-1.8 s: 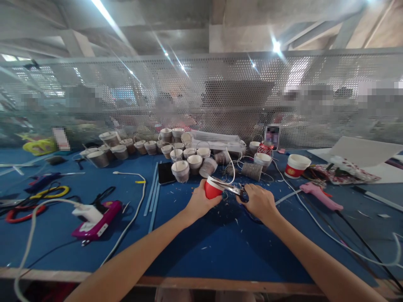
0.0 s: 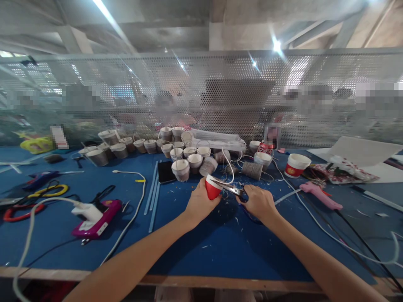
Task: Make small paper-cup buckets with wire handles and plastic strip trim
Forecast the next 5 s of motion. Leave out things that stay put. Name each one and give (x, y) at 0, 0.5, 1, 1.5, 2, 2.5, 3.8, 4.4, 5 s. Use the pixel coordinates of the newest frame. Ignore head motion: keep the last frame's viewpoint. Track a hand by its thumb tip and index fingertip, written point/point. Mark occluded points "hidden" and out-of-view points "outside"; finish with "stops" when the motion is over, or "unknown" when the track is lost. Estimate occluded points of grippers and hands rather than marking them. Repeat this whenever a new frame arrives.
red paper cup: (213, 188) (216, 188) (214, 190) (214, 190) (214, 190) (223, 199) (218, 189) (222, 191) (221, 192)
blue-handled scissors: (237, 191) (238, 189) (237, 193) (236, 192) (236, 193) (233, 200) (248, 177) (247, 188) (246, 188)
white paper cup rim strip: (231, 169) (233, 167) (230, 168) (229, 168) (228, 170) (206, 173) stops
left hand: (220, 195)/(210, 180) (224, 197)/(214, 181) (222, 200)/(216, 184) (222, 199)/(214, 183) (222, 198)/(213, 182) (227, 210)/(221, 185) (226, 201)/(218, 179) (227, 204)/(221, 182) (226, 204)/(223, 183)
right hand: (238, 194)/(244, 193) (239, 192)/(245, 192) (237, 195)/(243, 192) (238, 195)/(243, 192) (239, 195)/(244, 193) (236, 198)/(241, 197) (248, 183)/(252, 183) (244, 191)/(252, 191) (242, 193)/(250, 188)

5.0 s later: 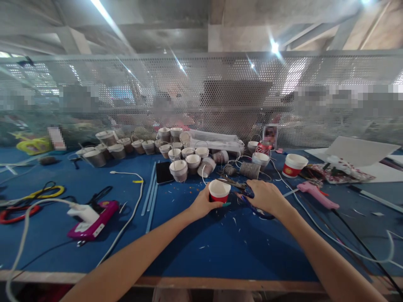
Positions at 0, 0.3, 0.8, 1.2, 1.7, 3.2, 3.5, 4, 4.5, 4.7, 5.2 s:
left hand: (224, 204)/(220, 183) (222, 204)/(220, 183) (221, 204)/(221, 183) (221, 204)/(220, 182) (224, 205)/(222, 184) (226, 209)/(224, 184) (225, 208)/(224, 185) (223, 207)/(223, 188) (223, 210)/(223, 184) (222, 210)/(222, 184) (226, 212)/(227, 187)

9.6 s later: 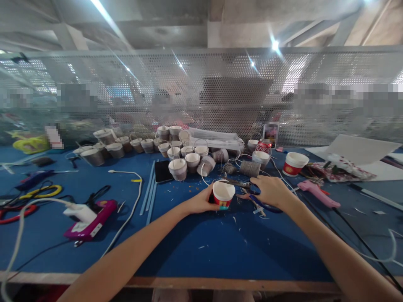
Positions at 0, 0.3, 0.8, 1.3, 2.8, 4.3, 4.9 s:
blue-handled scissors: (247, 187) (247, 187) (248, 187) (249, 188) (250, 187) (252, 179) (250, 188)
right hand: (245, 193)/(253, 186) (246, 193)/(252, 185) (246, 193)/(255, 189) (247, 194)/(257, 190) (248, 192)/(256, 189) (253, 185)/(258, 185) (250, 192)/(257, 189)

